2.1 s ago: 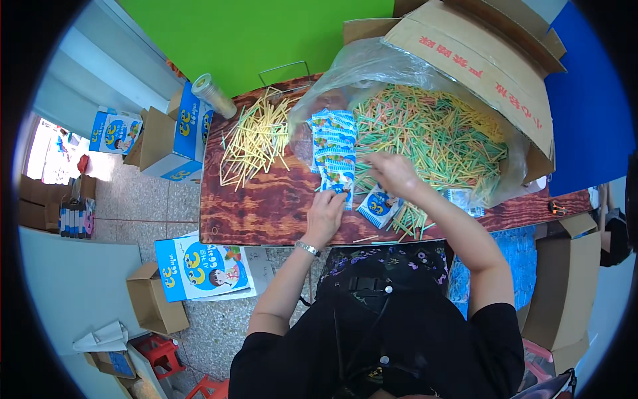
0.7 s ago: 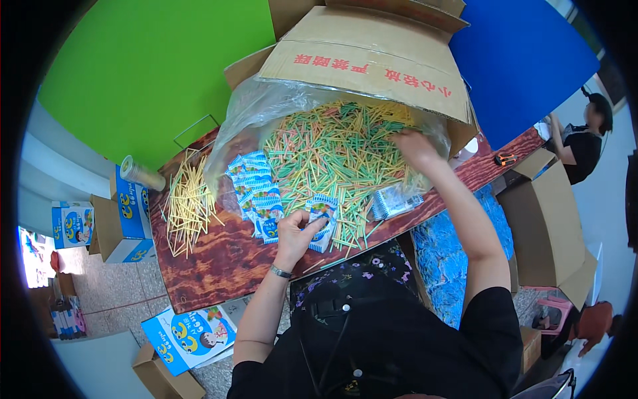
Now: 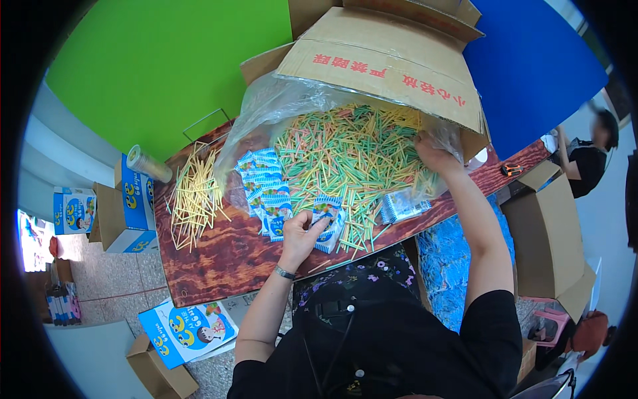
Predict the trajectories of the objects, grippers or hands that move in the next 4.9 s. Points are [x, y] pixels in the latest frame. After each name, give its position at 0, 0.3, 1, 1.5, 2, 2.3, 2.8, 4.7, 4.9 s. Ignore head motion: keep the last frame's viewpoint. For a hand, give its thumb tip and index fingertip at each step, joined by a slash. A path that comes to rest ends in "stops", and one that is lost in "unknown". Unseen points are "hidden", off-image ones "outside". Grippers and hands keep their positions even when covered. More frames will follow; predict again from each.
blue and white candy pouch: [325, 212] [305, 198] [300, 171] [312, 176] [309, 198] [291, 183] [299, 195] [290, 212] [279, 230]
small bunch of candy straws: [419, 142] [381, 154] [330, 209] [326, 208] [316, 179] [319, 219] [333, 199] hidden hidden
left hand: [325, 221]/[316, 227] [314, 199]/[310, 209] [303, 174]/[307, 172] [310, 180]/[312, 178] [310, 206]/[306, 200] [287, 184]/[292, 178] [309, 204]/[303, 206] [307, 222]/[286, 205] [281, 236]/[274, 228]
right hand: [417, 138]/[423, 135] [388, 163]/[389, 165] [330, 216]/[332, 221] [323, 216]/[330, 224] [338, 186]/[346, 174] [328, 227]/[333, 217] [335, 207]/[341, 202] [304, 210]/[281, 198] [311, 213]/[302, 199]

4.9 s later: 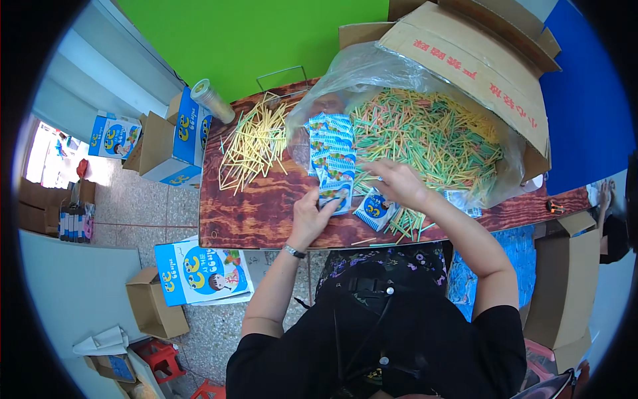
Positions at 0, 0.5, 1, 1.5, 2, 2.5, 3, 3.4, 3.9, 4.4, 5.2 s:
blue and white candy pouch: [376, 208] [378, 198] [399, 193] [398, 194] [395, 191] [386, 186] [393, 139] [386, 162] [383, 174] [381, 172] [338, 193]
small bunch of green candy straws: hidden hidden hidden hidden hidden [475, 152] [411, 181] [418, 171] [401, 165] [388, 164] hidden
left hand: [337, 201]/[332, 191] [334, 193]/[318, 180] [383, 201]/[382, 203] [394, 209]/[382, 205] [388, 203]/[376, 200] [384, 196]/[369, 198] [397, 150]/[384, 165] [385, 172]/[371, 173] [381, 179]/[375, 171] [385, 183]/[376, 168] [370, 217]/[375, 207]
right hand: [375, 186]/[370, 170] [397, 189]/[397, 183] [395, 194]/[402, 191] [478, 159]/[478, 158] [479, 149]/[485, 149] [480, 147]/[485, 146] [412, 186]/[407, 191] [417, 184]/[417, 180] [425, 165]/[424, 159] [406, 166]/[392, 146] [352, 186]/[353, 180]

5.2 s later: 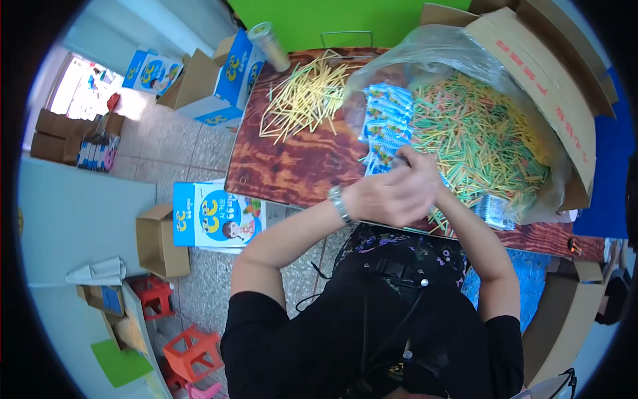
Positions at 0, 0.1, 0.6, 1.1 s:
left hand: [416, 199]/[425, 190] [434, 215]/[445, 207] [438, 241]/[446, 229] [444, 233]/[448, 228]
right hand: [398, 164]/[400, 158] [397, 160]/[400, 154] [410, 205]/[397, 198] [420, 204]/[405, 197]

